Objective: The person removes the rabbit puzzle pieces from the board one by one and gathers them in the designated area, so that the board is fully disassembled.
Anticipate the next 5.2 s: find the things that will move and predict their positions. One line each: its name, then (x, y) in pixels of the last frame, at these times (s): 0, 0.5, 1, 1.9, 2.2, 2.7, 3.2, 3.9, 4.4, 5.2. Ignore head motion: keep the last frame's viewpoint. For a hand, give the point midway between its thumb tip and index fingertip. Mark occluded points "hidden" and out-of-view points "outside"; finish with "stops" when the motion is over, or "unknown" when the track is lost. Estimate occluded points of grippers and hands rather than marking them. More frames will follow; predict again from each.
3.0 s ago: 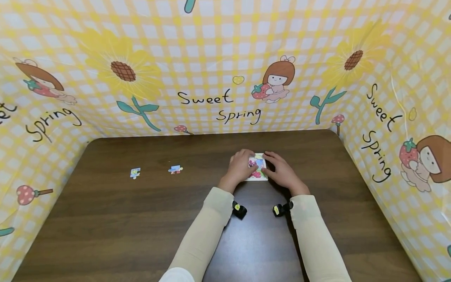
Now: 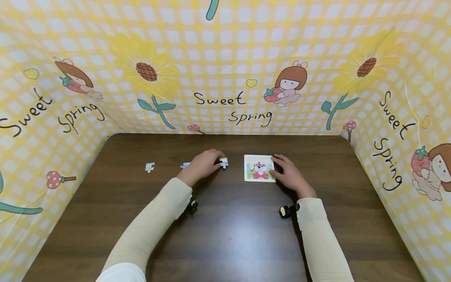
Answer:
left hand: (216, 160) (219, 165) (220, 165) (220, 166) (222, 164) (235, 160) (246, 164) (247, 167) stops

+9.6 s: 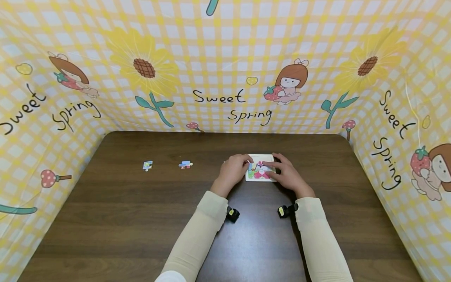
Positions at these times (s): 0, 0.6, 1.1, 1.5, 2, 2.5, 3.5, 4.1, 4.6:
blue multicolored edge puzzle piece: (253, 166) (254, 166) (254, 167) (232, 170) (188, 175) (152, 187) (140, 200) stops
left hand: (243, 163) (244, 163) (244, 164) (220, 166) (176, 171) (140, 182) (130, 195) stops

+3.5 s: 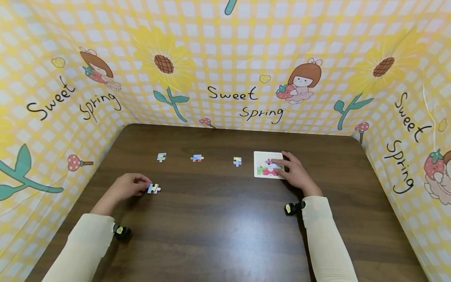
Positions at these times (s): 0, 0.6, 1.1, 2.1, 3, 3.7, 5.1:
left hand: (145, 183) (145, 182) (144, 181) (150, 174) (218, 163) (259, 160) (263, 163)

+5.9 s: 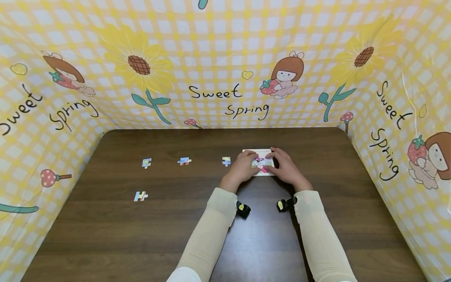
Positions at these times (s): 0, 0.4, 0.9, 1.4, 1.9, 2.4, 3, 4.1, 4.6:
pink and white rabbit face puzzle piece: (259, 161) (259, 161) (260, 162) (259, 161) (258, 160) (258, 160) (258, 161) (191, 183) (180, 190)
left hand: (251, 161) (251, 161) (252, 161) (251, 160) (249, 159) (249, 159) (248, 160) (184, 180) (173, 188)

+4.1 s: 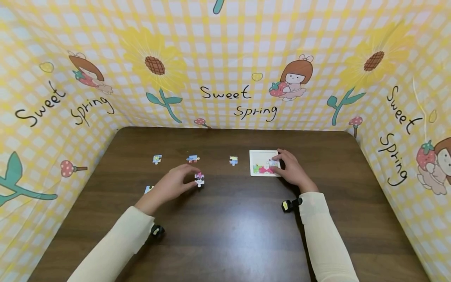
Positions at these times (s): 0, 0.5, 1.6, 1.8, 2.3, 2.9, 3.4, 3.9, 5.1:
pink and white rabbit face puzzle piece: (199, 179) (189, 187) (189, 187) (189, 187) (189, 187) (190, 188) hidden hidden (189, 187)
left hand: (192, 177) (182, 183) (182, 185) (182, 185) (182, 185) (186, 182) (201, 174) (234, 162) (265, 159)

